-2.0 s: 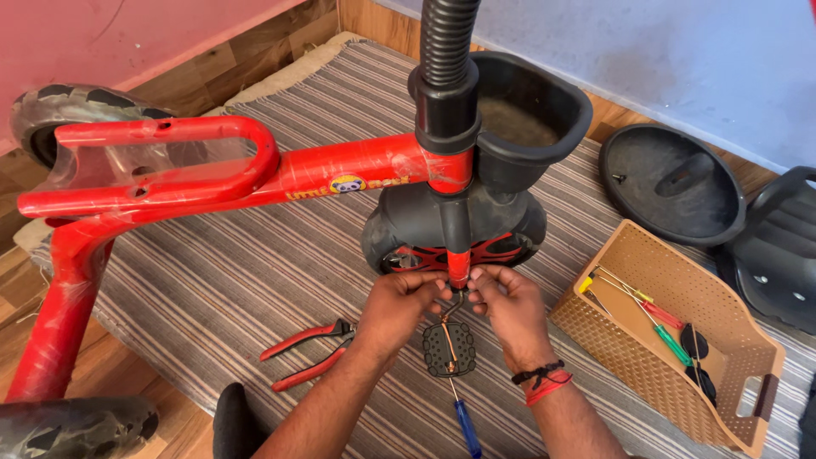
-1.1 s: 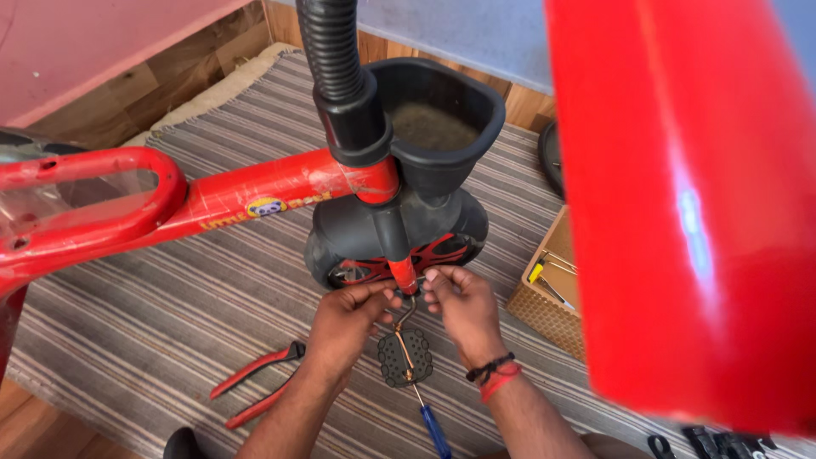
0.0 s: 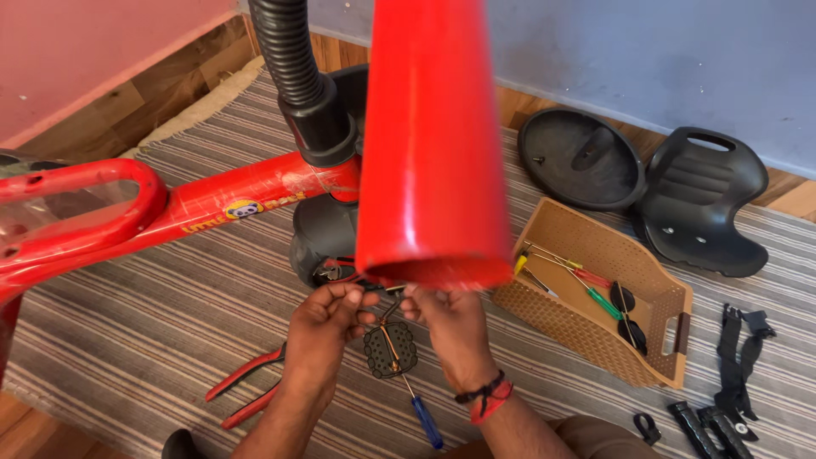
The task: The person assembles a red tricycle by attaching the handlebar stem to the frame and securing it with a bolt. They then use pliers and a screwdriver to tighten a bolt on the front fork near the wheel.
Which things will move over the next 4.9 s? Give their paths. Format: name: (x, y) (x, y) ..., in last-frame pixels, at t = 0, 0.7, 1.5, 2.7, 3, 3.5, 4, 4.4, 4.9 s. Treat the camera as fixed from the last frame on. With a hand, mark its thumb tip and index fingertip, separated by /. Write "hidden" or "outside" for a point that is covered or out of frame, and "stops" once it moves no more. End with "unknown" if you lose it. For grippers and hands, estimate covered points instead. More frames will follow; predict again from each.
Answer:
small metal bolt: (395, 289) (374, 316) (374, 317) (378, 317) (372, 317) (370, 314) (366, 314) (366, 317) (361, 337)
left hand: (355, 293)/(364, 290) (349, 318)/(356, 308) (361, 325)/(364, 308) (356, 324)/(363, 308) (354, 320)/(361, 305) (355, 321)/(359, 306) (354, 319)/(358, 304) (356, 324)/(361, 307) (351, 345)/(364, 324)
right hand: (414, 287)/(408, 282) (387, 328)/(385, 314) (389, 323)/(386, 309) (395, 308)/(389, 321) (393, 309)/(387, 322) (392, 311)/(383, 314) (382, 328)/(378, 313) (380, 325)/(375, 317) (385, 344)/(371, 339)

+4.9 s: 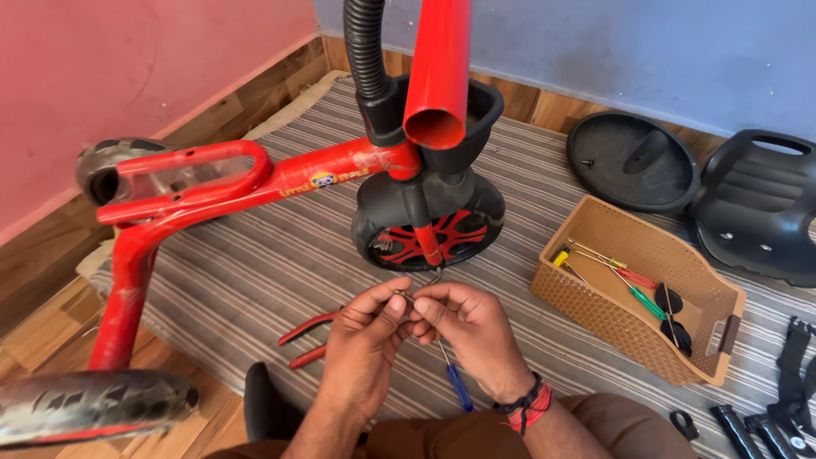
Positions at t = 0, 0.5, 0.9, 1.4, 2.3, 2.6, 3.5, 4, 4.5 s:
small metal bolt: (405, 295) (442, 316) (471, 319) (554, 325) (588, 329) (586, 329) (721, 354) outside outside
left hand: (396, 298)/(409, 284) (432, 324)/(448, 310) (462, 328)/(477, 314) (545, 334)/(548, 323) (585, 341)/(587, 331) (584, 337)/(589, 332) (713, 362)/(728, 352) outside outside
right hand: (425, 303)/(414, 299) (451, 333)/(437, 329) (484, 333)/(465, 331) (558, 340)/(537, 333) (587, 349)/(566, 339) (587, 351)/(566, 341) (712, 377)/(690, 363) outside outside

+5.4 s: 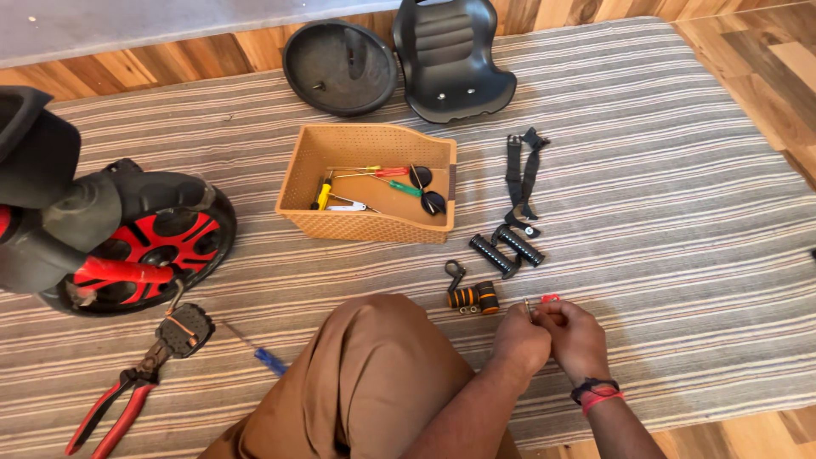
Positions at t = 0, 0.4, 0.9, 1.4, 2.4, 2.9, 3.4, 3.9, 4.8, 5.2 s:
red tricycle: (70, 223) (70, 223) (70, 223) (70, 223) (70, 223) (70, 223) (70, 223) outside outside outside
left hand: (540, 323)/(533, 312) (534, 294)/(524, 278) (360, 281)/(331, 241) (176, 338)/(160, 303) (93, 366)/(92, 338) (110, 359)/(107, 333) (171, 337)/(169, 311) (88, 309)/(14, 299) (89, 313)/(48, 301) (40, 294)/(73, 281)
right hand: (535, 316)/(540, 314) (532, 282)/(524, 279) (356, 266)/(348, 250) (192, 322)/(181, 299) (165, 326)/(154, 300) (177, 306)/(168, 280) (186, 307)/(196, 254) (158, 284)/(163, 250) (136, 210)/(130, 153) (151, 230)/(153, 199)

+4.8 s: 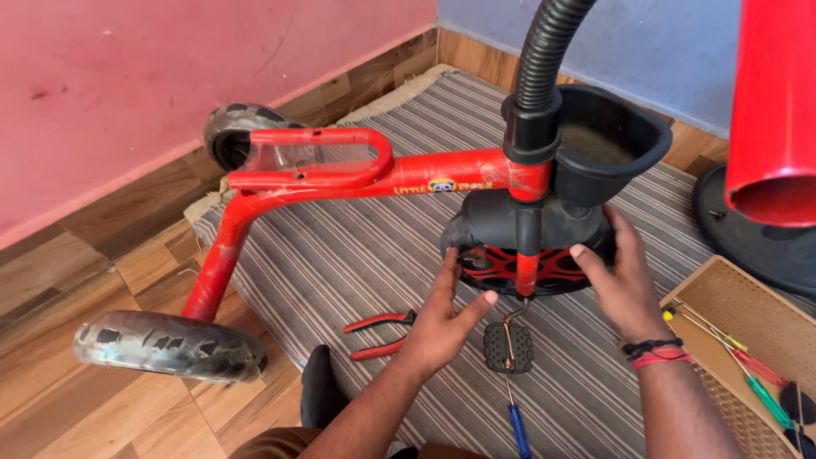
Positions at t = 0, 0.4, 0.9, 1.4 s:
red tricycle: (459, 172) (440, 180) (440, 173) (436, 180)
left hand: (490, 296)/(449, 251) (464, 251)/(460, 245) (533, 311)/(485, 276) (534, 327)/(477, 276)
right hand: (575, 249)/(605, 204) (565, 268)/(571, 240) (532, 305)/(533, 277) (546, 301)/(527, 296)

